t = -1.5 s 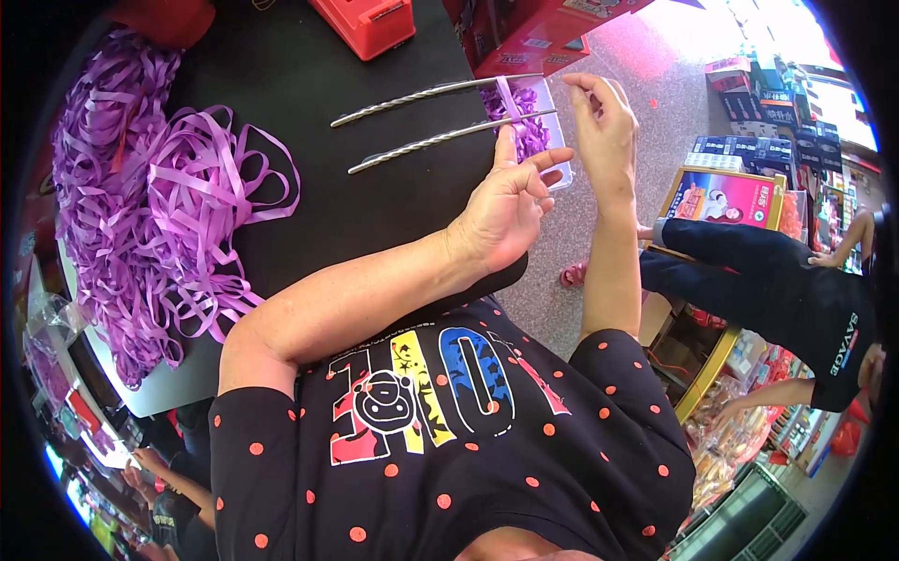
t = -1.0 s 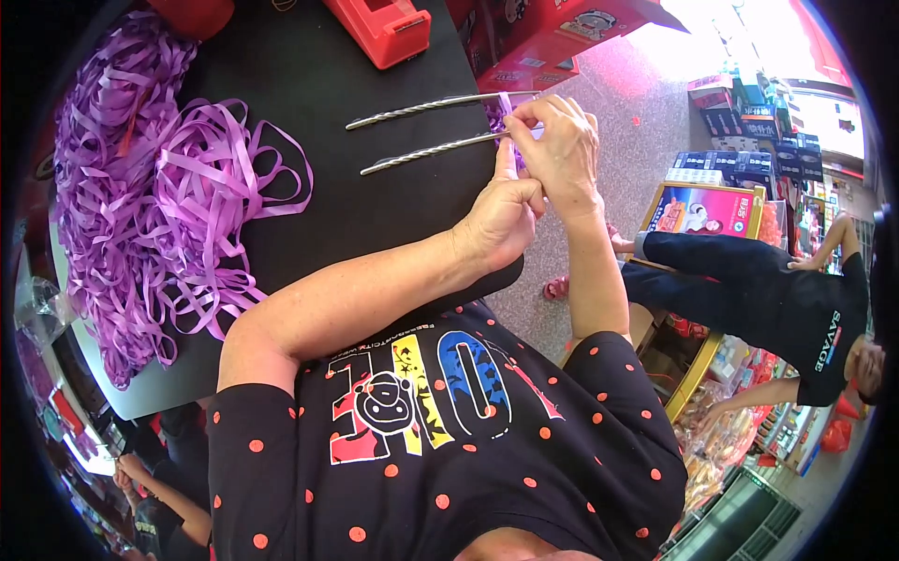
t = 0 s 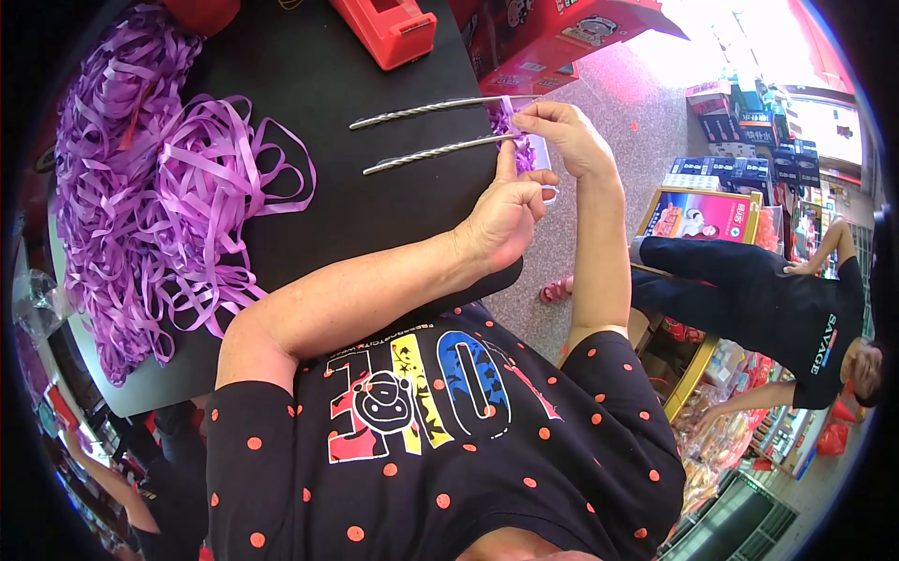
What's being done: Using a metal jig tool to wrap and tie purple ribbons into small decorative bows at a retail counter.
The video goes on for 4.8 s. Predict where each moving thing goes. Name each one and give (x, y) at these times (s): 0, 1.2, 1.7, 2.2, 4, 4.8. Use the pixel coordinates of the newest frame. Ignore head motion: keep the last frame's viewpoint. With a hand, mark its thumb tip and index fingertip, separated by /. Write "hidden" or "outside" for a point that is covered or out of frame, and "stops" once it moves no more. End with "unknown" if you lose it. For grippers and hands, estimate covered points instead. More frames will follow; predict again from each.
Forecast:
purple ribbon: hidden hidden hidden (243, 163) (547, 129) (627, 176)
right hand: (518, 120)/(516, 122) (549, 118)/(545, 116) (178, 313)/(153, 261) (249, 80)/(239, 82) (564, 132)/(555, 127) (672, 157)/(659, 138)

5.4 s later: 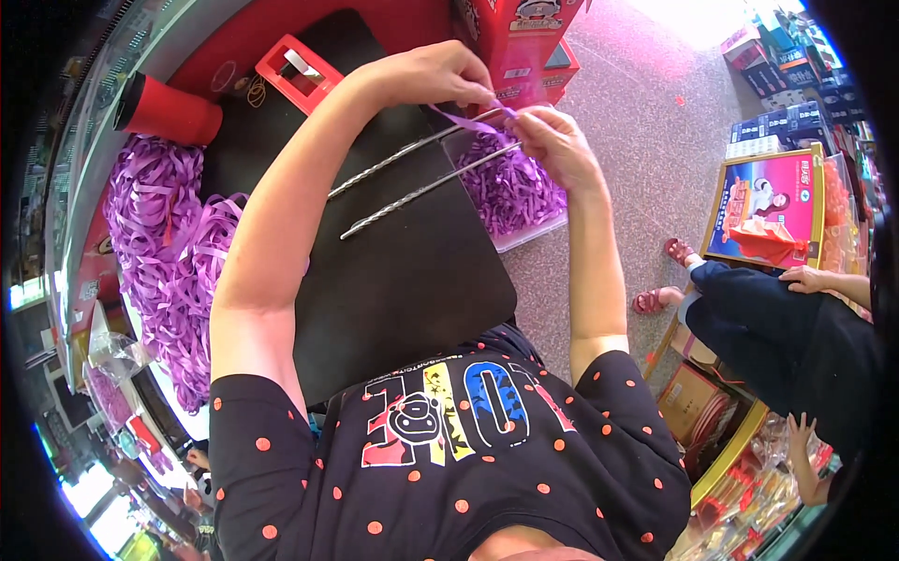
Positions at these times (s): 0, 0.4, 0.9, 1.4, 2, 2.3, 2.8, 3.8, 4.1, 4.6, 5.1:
purple ribbon: (485, 121) (474, 123) (493, 111) (473, 130) (459, 136) (477, 153) (502, 159) (470, 154) (472, 158) (480, 180) (495, 203)
left hand: (496, 99)/(487, 106) (498, 99)/(498, 97) (493, 93)/(485, 94) (467, 115)/(463, 105) (459, 123)/(451, 117) (464, 121)/(456, 113) (457, 121)/(451, 114) (457, 122)/(448, 115) (459, 122)/(451, 116) (457, 123)/(451, 116) (458, 119)/(453, 107)
right hand: (524, 116)/(512, 121) (503, 127)/(493, 131) (508, 126)/(498, 126) (477, 136)/(466, 139) (464, 139)/(459, 129) (488, 181)/(489, 179) (563, 167)/(563, 161) (493, 177)/(493, 182) (491, 188)/(493, 190) (496, 231)/(505, 227) (523, 293)/(526, 286)

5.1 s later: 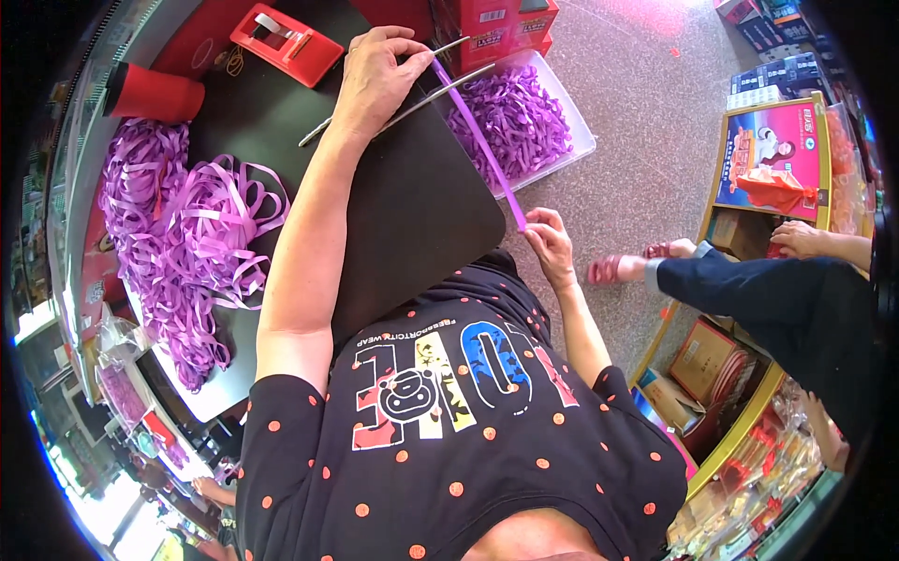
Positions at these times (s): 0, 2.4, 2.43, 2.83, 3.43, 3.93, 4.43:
purple ribbon: (479, 140) (475, 83) (487, 81) (478, 116) (471, 108) (470, 99) (434, 50)
left hand: (427, 57)/(422, 48) (432, 70)/(441, 53) (437, 68)/(447, 51) (425, 68)/(432, 52) (427, 72)/(433, 56) stops
right hand: (521, 236)/(524, 229) (440, 46)/(433, 38) (453, 64)/(447, 53) (551, 178)/(536, 157) (576, 143)/(524, 91) (596, 129)/(541, 59) outside

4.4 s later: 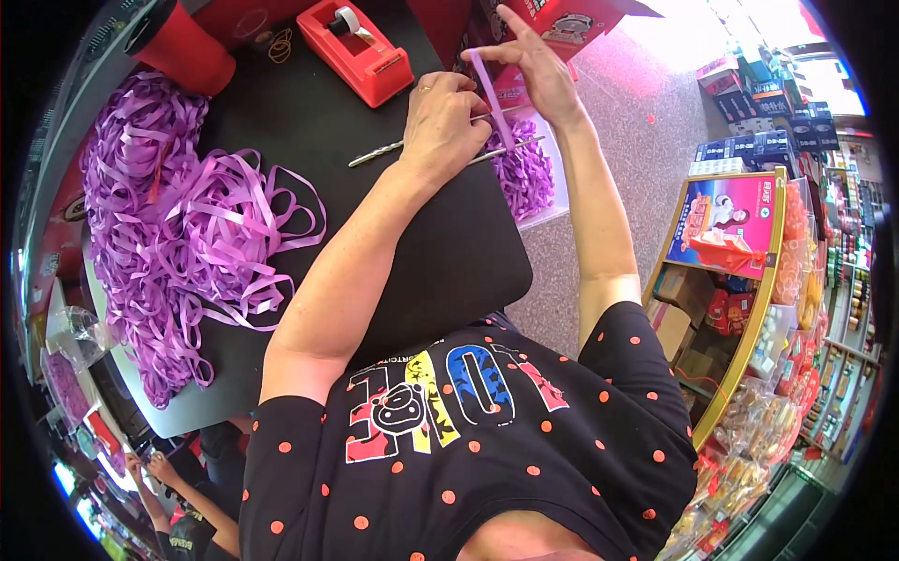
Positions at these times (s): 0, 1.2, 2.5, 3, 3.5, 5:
purple ribbon: (493, 104) (502, 132) stops
piece of clear tape: hidden hidden (383, 32) (388, 15) (410, 56) hidden
left hand: (480, 124)/(481, 109) (523, 149)/(550, 151) (515, 150)/(531, 145) (511, 145)/(532, 152) (518, 144)/(544, 138) (556, 181)/(514, 140)
right hand: (535, 30)/(508, 8) (549, 137)/(533, 131) (386, 24)/(396, 36) (410, 10)/(405, 15) (417, 59)/(422, 62) (577, 181)/(576, 164)

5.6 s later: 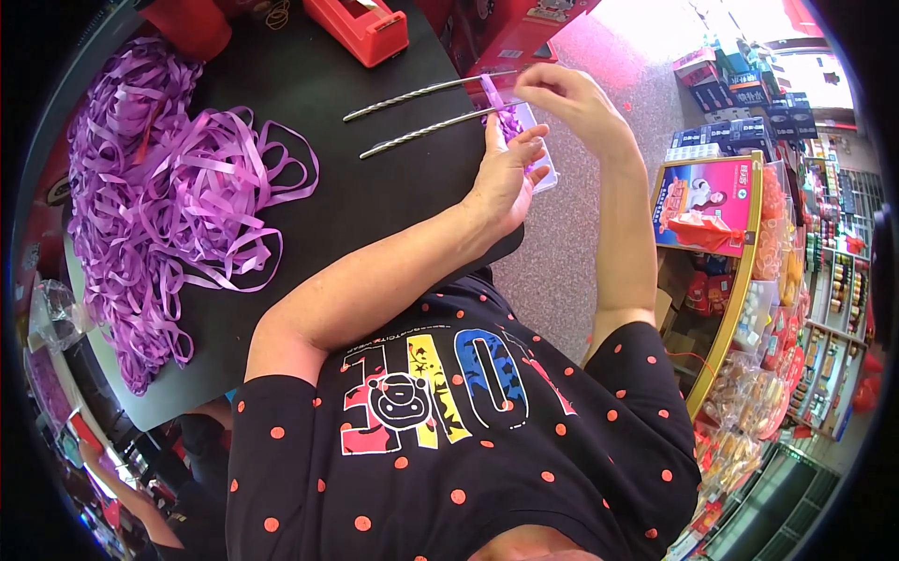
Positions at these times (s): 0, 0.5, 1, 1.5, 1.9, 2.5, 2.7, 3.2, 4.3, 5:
left hand: (540, 134)/(499, 108) (542, 139)/(506, 106) (542, 143)/(508, 103) (538, 156)/(497, 117) stops
right hand: (522, 93)/(523, 96) (496, 94)/(503, 94) (495, 95)/(502, 92) (488, 99)/(465, 93) (500, 104)/(472, 106) (510, 91)/(511, 101) (515, 90)/(514, 99) (516, 88)/(509, 96) stops

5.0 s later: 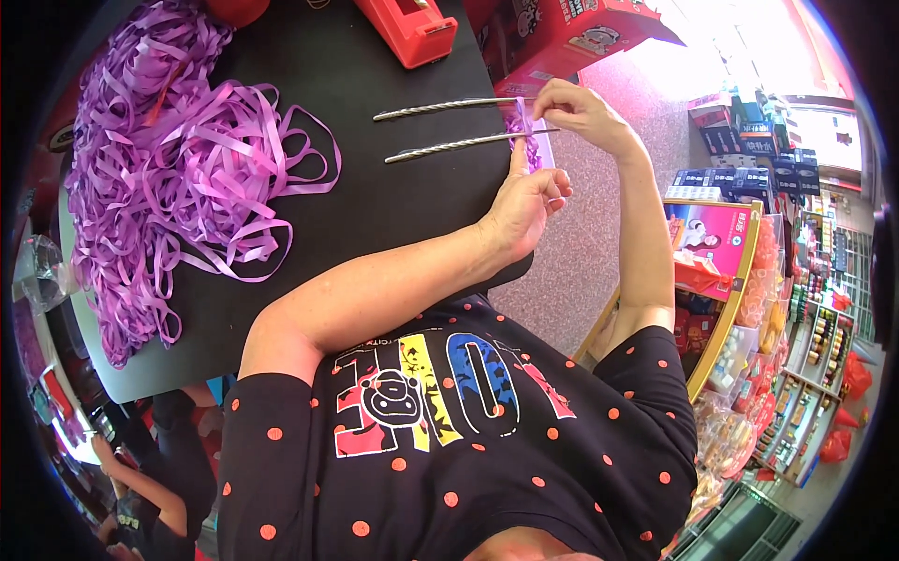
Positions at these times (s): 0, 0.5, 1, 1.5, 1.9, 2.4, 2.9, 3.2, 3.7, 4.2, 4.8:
purple ribbon: (523, 118) (519, 117) (520, 115) (529, 120) (518, 101) (611, 130) hidden hidden hidden hidden hidden
purple ribbon: hidden hidden hidden hidden hidden hidden (232, 232) (158, 288) (165, 81) (567, 164) (584, 99)
left hand: (558, 193)/(528, 134) (554, 194)/(530, 132) (554, 190)/(535, 129) (571, 189)/(569, 156) outside outside (227, 232)/(215, 231) (109, 298)/(114, 275) unknown
right hand: (545, 119)/(539, 117) (536, 111)/(534, 114) (532, 115)/(522, 116) (540, 100)/(526, 103) (526, 91)/(517, 87) (615, 115)/(605, 109) (590, 152)/(587, 147) (619, 169)/(621, 157) (584, 96)/(561, 35) (644, 140)/(625, 133) (591, 119)/(584, 119)

